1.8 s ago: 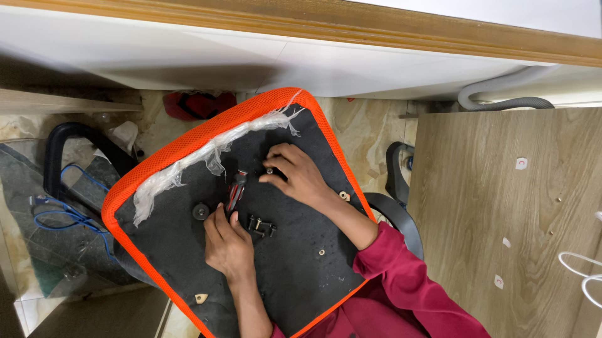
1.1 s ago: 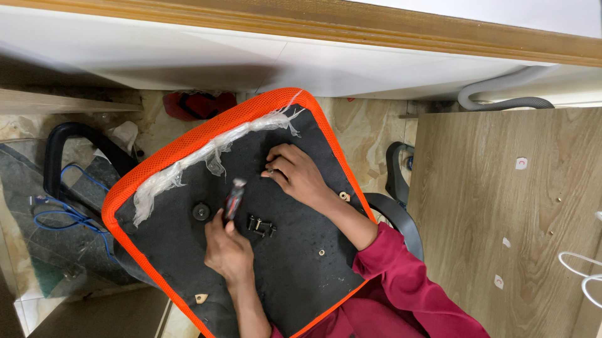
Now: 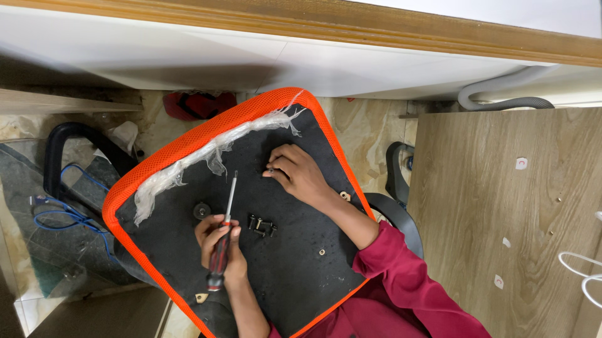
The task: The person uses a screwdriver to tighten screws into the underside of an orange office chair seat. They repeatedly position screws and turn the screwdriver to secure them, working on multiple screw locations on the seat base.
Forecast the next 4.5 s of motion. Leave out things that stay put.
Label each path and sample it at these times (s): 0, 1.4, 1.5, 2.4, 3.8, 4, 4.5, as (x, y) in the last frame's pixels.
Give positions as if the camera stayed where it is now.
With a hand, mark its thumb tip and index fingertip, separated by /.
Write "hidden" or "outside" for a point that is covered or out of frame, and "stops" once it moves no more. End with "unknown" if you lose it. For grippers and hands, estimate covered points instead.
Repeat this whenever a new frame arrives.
red and black screwdriver: (222, 240) (213, 247) (211, 256) (342, 177) (318, 183) (320, 184) (317, 193)
left hand: (241, 228)/(230, 229) (231, 232)/(209, 228) (231, 241)/(210, 236) (252, 210)/(245, 206) (249, 210)/(237, 204) (250, 210)/(240, 205) (250, 212)/(245, 207)
right hand: (265, 176)/(271, 168) (264, 188)/(268, 156) (262, 208)/(264, 176) (348, 194)/(391, 177) (346, 194)/(328, 172) (325, 206)/(355, 200) (333, 200)/(327, 171)

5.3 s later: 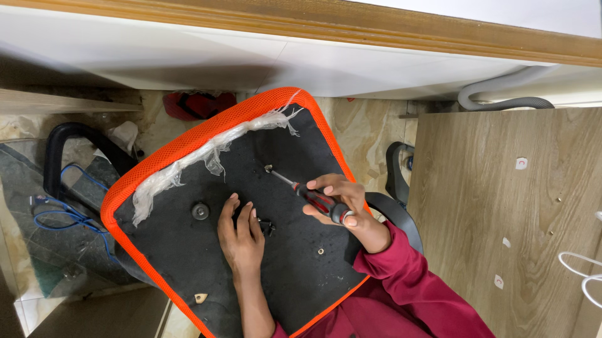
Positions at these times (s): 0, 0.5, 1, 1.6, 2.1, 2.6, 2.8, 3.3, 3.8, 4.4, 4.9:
right hand: (306, 213)/(327, 186) (309, 199)/(316, 182) (329, 215)/(325, 187) (328, 212)/(326, 186) (320, 209)/(353, 215) (300, 204)/(315, 194) (299, 204)/(334, 219) (313, 211)/(323, 193) (320, 207)/(327, 182) (334, 216)/(328, 188) (314, 197)/(357, 212)

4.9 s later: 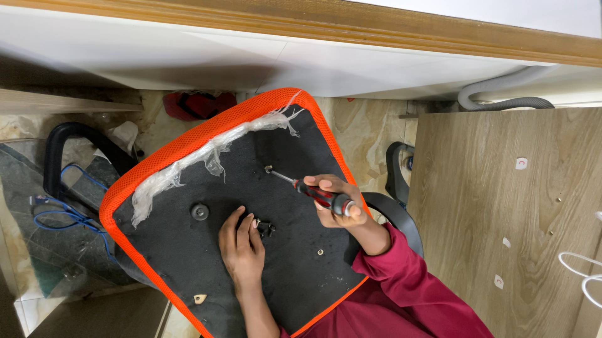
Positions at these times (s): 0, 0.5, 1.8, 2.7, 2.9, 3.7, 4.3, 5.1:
red and black screwdriver: (317, 193) (311, 198) (303, 192) (305, 204) (305, 190) (305, 198) (309, 206) (295, 194)
left hand: (251, 220)/(249, 215) (249, 222)/(246, 216) (247, 213)/(245, 207) (261, 219)/(253, 212) (269, 218)/(256, 210) (268, 218)/(260, 212) (261, 219)/(253, 216) (241, 220)/(240, 213)
right hand: (314, 198)/(356, 213) (307, 211)/(335, 203) (296, 199)/(327, 211) (296, 207)/(312, 198) (301, 192)/(333, 204) (296, 203)/(328, 214) (324, 225)/(314, 196) (300, 206)/(296, 184)

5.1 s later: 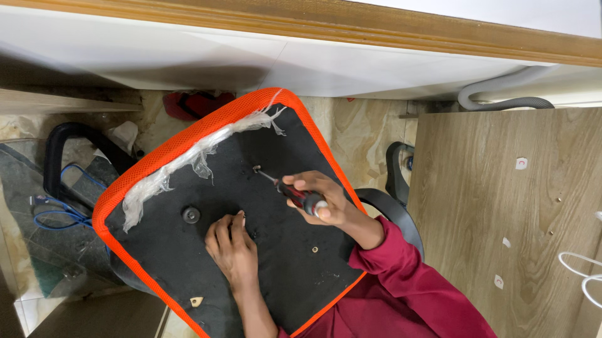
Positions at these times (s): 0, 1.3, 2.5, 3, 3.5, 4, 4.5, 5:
red and black screwdriver: (294, 194) (298, 197) (302, 201) (306, 202) (308, 202) (317, 213) (309, 228) (307, 225)
orange chair seat with black underside: (237, 217) (238, 218) (239, 219) (242, 220) (242, 220) (250, 220) (251, 219) (253, 215)
small metal screw: (257, 169) (258, 171) (260, 171) (262, 172) (263, 172) (274, 172) (277, 172) (280, 168)
left hand: (241, 220)/(240, 213) (236, 230)/(239, 218) (238, 234)/(242, 220) (240, 237)/(244, 224) (240, 228)/(244, 219) (250, 227)/(247, 214) (262, 241)/(259, 229) (261, 236)/(260, 225)
right hand: (300, 206)/(295, 184) (291, 205)/(302, 188) (310, 215)/(307, 191) (301, 211)/(310, 191) (302, 204)/(335, 218) (304, 213)/(315, 201) (333, 267)/(308, 222) (324, 260)/(306, 217)

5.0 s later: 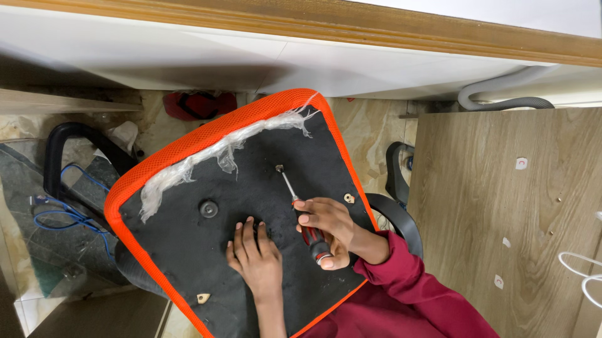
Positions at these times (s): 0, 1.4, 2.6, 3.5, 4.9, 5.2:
red and black screwdriver: (307, 224) (304, 209) (310, 205) (314, 212) (301, 192) (293, 184)
orange chair seat with black underside: (253, 215) (247, 214) (247, 216) (251, 217) (242, 208) (238, 204)
small metal screw: (279, 168) (271, 166) (271, 168) (276, 169) (267, 161) (262, 156)
left hand: (261, 236)/(260, 224) (250, 230)/(249, 223) (254, 227)/(246, 223) (257, 228)/(247, 224) (242, 214)/(236, 208) (238, 210)/(232, 207)
right hand: (324, 259)/(306, 217) (328, 242)/(309, 203) (303, 207)/(329, 220) (341, 243)/(316, 205) (295, 196)/(311, 198) (287, 187)/(311, 203)

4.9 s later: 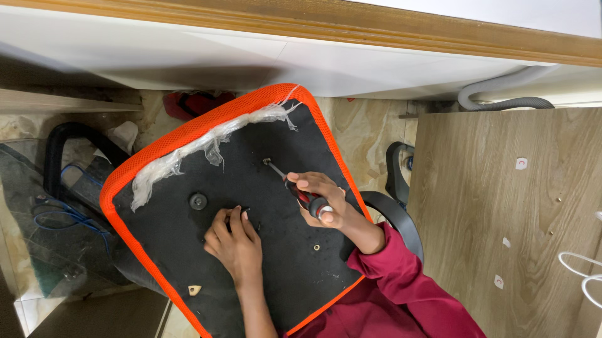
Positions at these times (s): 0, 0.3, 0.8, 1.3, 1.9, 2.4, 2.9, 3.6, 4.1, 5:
red and black screwdriver: (301, 192) (293, 184) (291, 182) (294, 172) (280, 149) (282, 163) (277, 174) (294, 179) stops
orange chair seat with black underside: (243, 208) (239, 204) (239, 203) (233, 199) (222, 182) (230, 185) (229, 191) (239, 192) stops
small metal screw: (267, 161) (262, 156) (261, 156) (259, 153) (251, 134) (261, 137) (258, 142) (272, 142) stops
left hand: (243, 214)/(236, 208) (239, 210)/(233, 207) (235, 211)/(234, 202) (230, 209)/(230, 201) (217, 183)/(215, 175) (226, 188)/(227, 178) (223, 195)/(224, 185) (236, 195)/(236, 185) stops
right hand: (295, 196)/(311, 198) (287, 187)/(311, 203) (284, 187)/(303, 203) (295, 178)/(319, 183) (279, 153)/(306, 155) (275, 165)/(292, 178) (269, 178)/(285, 194) (292, 189)/(299, 165) (289, 182)/(308, 202) (295, 192)/(307, 198)

